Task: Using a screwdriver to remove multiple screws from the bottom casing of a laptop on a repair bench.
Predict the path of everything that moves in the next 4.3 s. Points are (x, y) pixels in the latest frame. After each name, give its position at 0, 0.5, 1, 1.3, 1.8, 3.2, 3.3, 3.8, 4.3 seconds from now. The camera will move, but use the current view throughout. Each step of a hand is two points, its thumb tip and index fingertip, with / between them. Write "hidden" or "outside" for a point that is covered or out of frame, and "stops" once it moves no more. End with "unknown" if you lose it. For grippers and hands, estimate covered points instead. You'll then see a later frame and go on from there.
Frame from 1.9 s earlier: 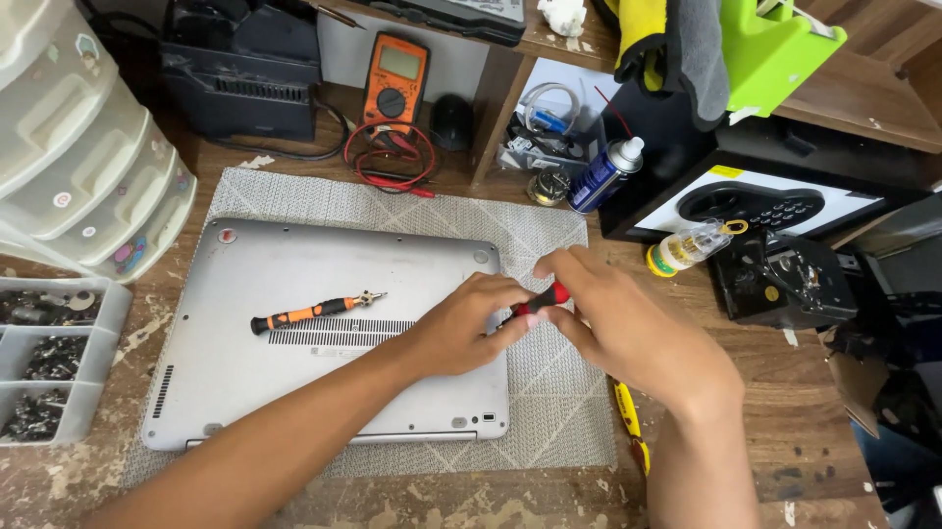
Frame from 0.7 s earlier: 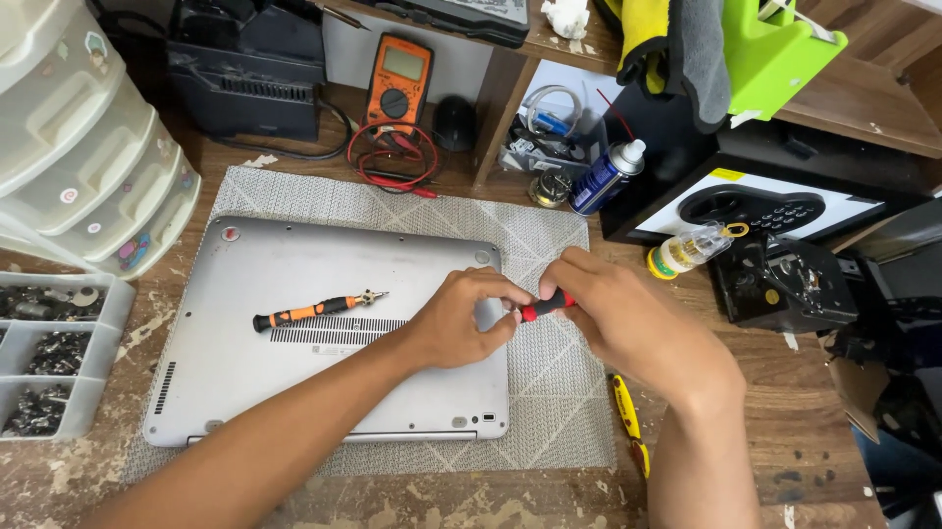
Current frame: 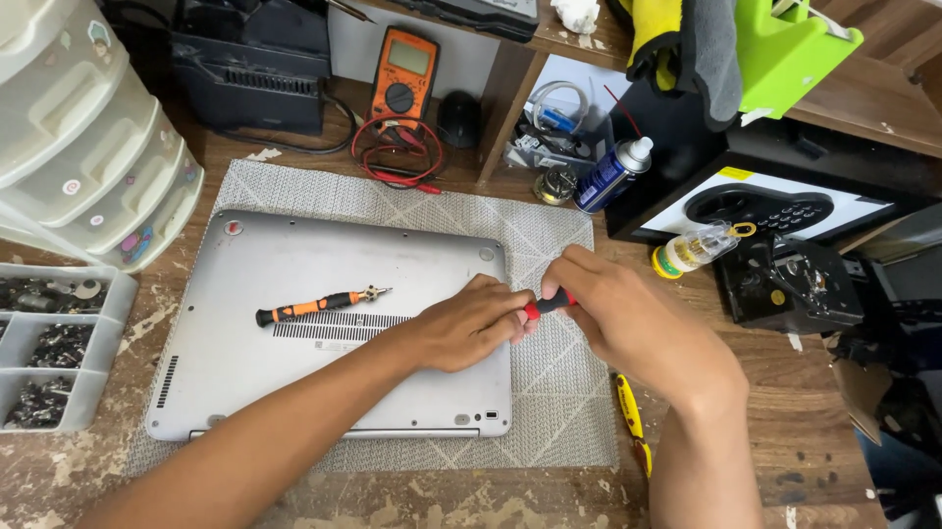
red and black screwdriver: (539, 307) (534, 310) (535, 309) (535, 307) (535, 307) (527, 302) (530, 299) (531, 304) (593, 275)
left hand: (521, 315)/(524, 339) (516, 318)/(515, 341) (518, 313)/(517, 342) (521, 306)/(533, 336) (521, 307)/(543, 336) (541, 316)/(534, 320) (538, 322)/(529, 308) (539, 334)/(530, 301) (514, 295)/(534, 288)
right hand: (586, 305)/(553, 304) (587, 313)/(552, 309) (593, 314)/(559, 311) (586, 309)/(558, 308) (588, 310)/(553, 305) (541, 308)/(531, 292) (523, 304)/(538, 286) (531, 309)/(537, 296) (613, 292)/(613, 272)

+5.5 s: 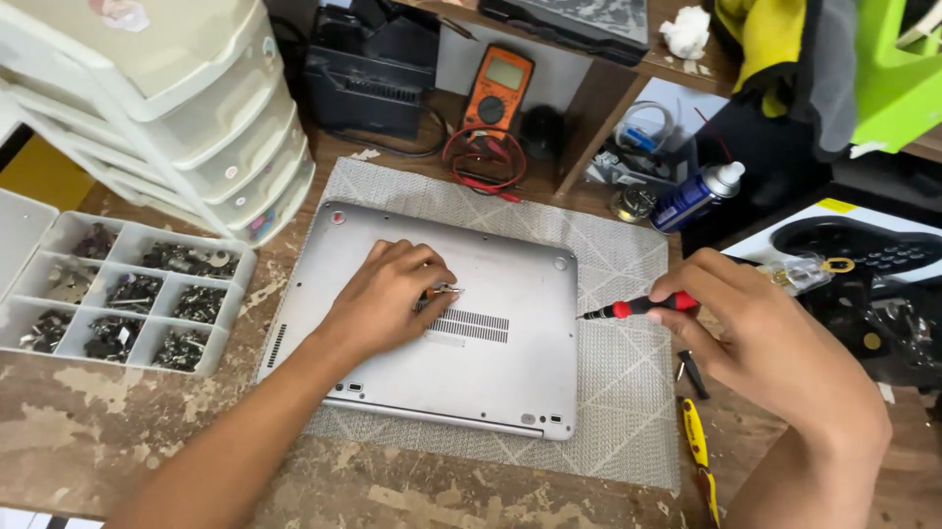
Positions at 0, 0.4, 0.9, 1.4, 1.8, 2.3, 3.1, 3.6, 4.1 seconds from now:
red and black screwdriver: (637, 306) (624, 303) (537, 277) (364, 244) (311, 228) (314, 235) (313, 239) (307, 243) (306, 243)
left hand: (454, 298)/(450, 285) (455, 302)/(454, 293) (448, 286)/(461, 256) (310, 219)/(325, 224) (252, 207)/(296, 172) (234, 236)/(277, 204) (161, 231)/(220, 224) (167, 252)/(210, 253) (186, 252)/(222, 256)
right hand: (657, 322)/(653, 306) (646, 317)/(640, 295) (564, 277)/(596, 223) (378, 236)/(401, 169) (318, 232)/(338, 176) (316, 242)/(345, 191) (311, 246)/(342, 195) (298, 257)/(335, 201) (300, 261)/(329, 199)

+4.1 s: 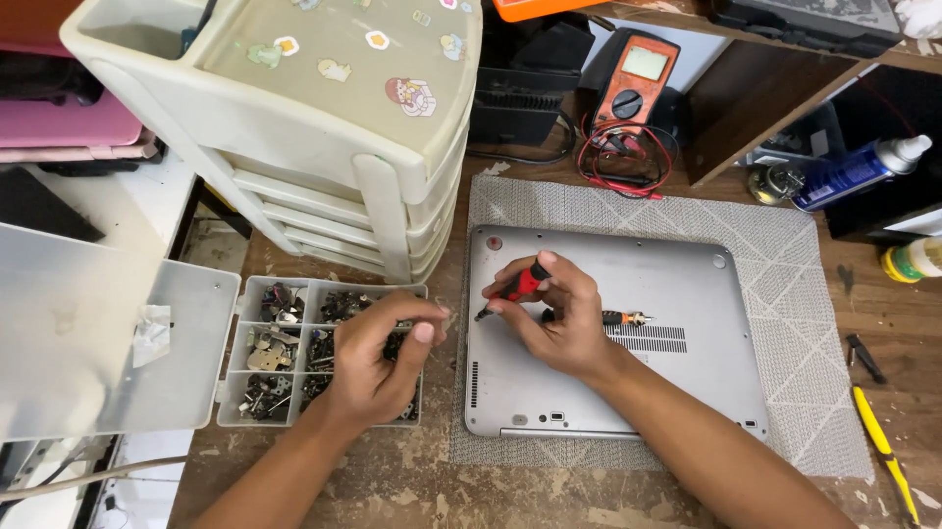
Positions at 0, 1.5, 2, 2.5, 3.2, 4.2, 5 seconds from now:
red and black screwdriver: (514, 288) (514, 299) (515, 299) (504, 299) (509, 318) (511, 293) (518, 283)
left hand: (423, 320)/(447, 316) (466, 350)/(481, 346) (477, 350)/(489, 344) (483, 353)/(494, 345) (507, 292)/(524, 260) (323, 326)/(357, 337) (515, 280)/(531, 265)
right hand: (498, 303)/(545, 244) (492, 314)/(540, 272) (486, 317)/(537, 272) (488, 317)/(517, 277) (490, 331)/(515, 297) (496, 309)/(534, 253) (508, 307)/(552, 245)

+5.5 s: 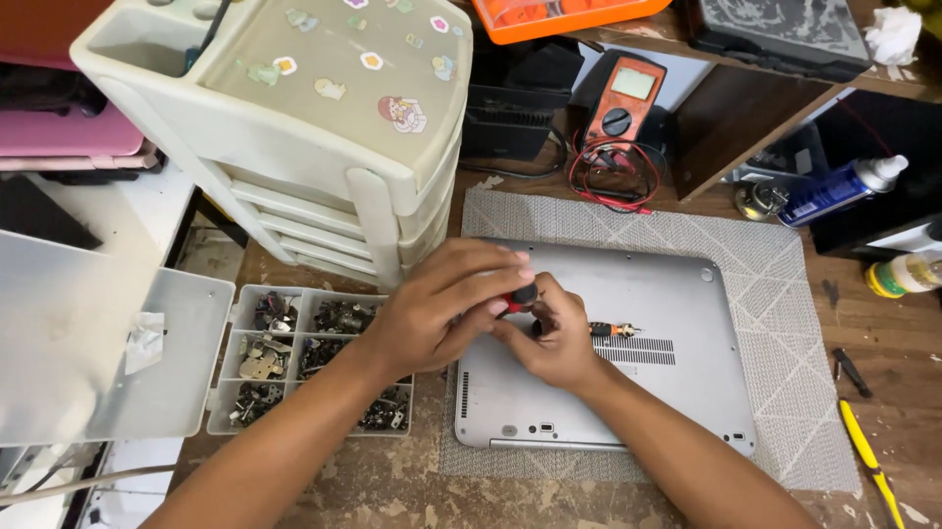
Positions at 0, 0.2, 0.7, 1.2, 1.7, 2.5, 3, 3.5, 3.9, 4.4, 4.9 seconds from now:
red and black screwdriver: (509, 303) (508, 310) (511, 311) (488, 303) (506, 299) (500, 302) (503, 316) (495, 300) (488, 307) (506, 304) (484, 303)
left hand: (504, 300)/(529, 279) (503, 307)/(527, 289) (509, 313)/(533, 304) (517, 311)/(516, 309) (514, 311)/(525, 303) (509, 312)/(532, 285) (523, 325)/(535, 301) (506, 306)/(523, 286) (520, 323)/(515, 289) (513, 310)/(528, 293) (507, 305)/(503, 292)
right hand: (492, 325)/(512, 302) (475, 314)/(503, 306) (480, 311)/(513, 314) (485, 316)/(490, 325) (481, 310)/(505, 316) (489, 311)/(478, 295) (486, 319)/(499, 313) (492, 320)/(475, 313) (495, 316)/(491, 333) (486, 315)/(491, 305) (478, 323)/(470, 326)

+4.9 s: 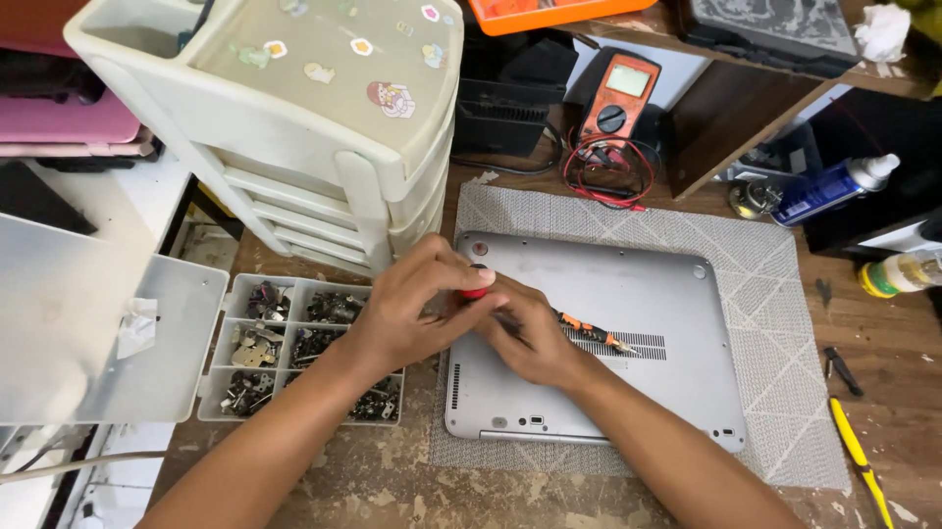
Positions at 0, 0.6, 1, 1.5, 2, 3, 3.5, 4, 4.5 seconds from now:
left hand: (495, 294)/(490, 280) (491, 293)/(514, 277) (497, 296)/(510, 285) (495, 302)/(502, 282) (498, 306)/(493, 291) (501, 309)/(498, 285) (487, 298)/(508, 278) (498, 302)/(496, 276) (492, 301)/(495, 278)
right hand: (466, 313)/(459, 316) (486, 304)/(475, 294) (468, 307)/(502, 302) (468, 308)/(478, 286) (481, 310)/(464, 304) (472, 319)/(479, 301) (479, 309)/(465, 297) (480, 305)/(480, 289) (481, 301)/(485, 288)

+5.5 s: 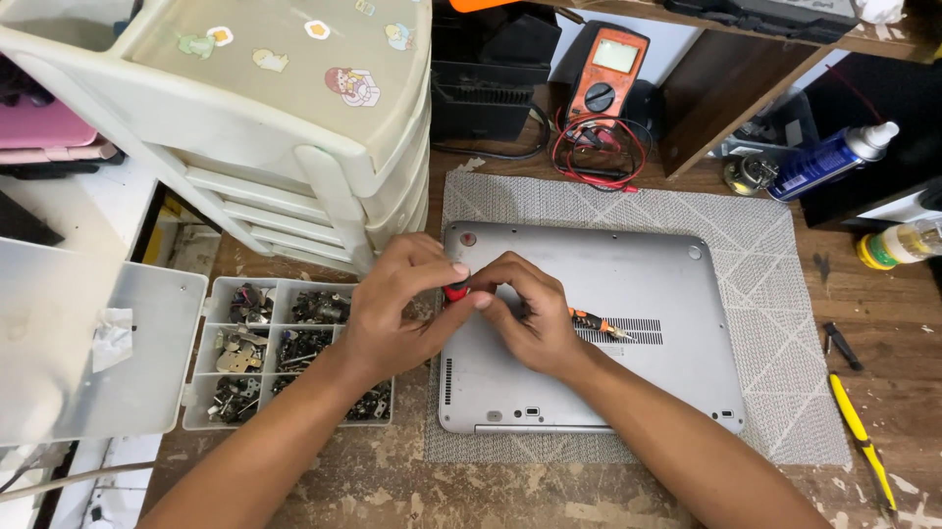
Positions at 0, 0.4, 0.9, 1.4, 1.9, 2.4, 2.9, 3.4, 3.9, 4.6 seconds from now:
left hand: (478, 291)/(470, 269) (475, 287)/(483, 261) (477, 290)/(486, 267) (480, 293)/(489, 267) (482, 292)/(483, 274) (482, 297)/(474, 271) (475, 295)/(470, 269) (475, 298)/(478, 267) (480, 293)/(484, 267) (475, 296)/(468, 263)
right hand: (474, 291)/(467, 287) (476, 290)/(470, 288) (480, 287)/(469, 287) (481, 287)/(469, 284) (483, 286)/(468, 285) (481, 288)/(467, 287) (473, 293)/(468, 288) (472, 294)/(467, 291) (475, 290)/(462, 297) (464, 328)/(465, 314)

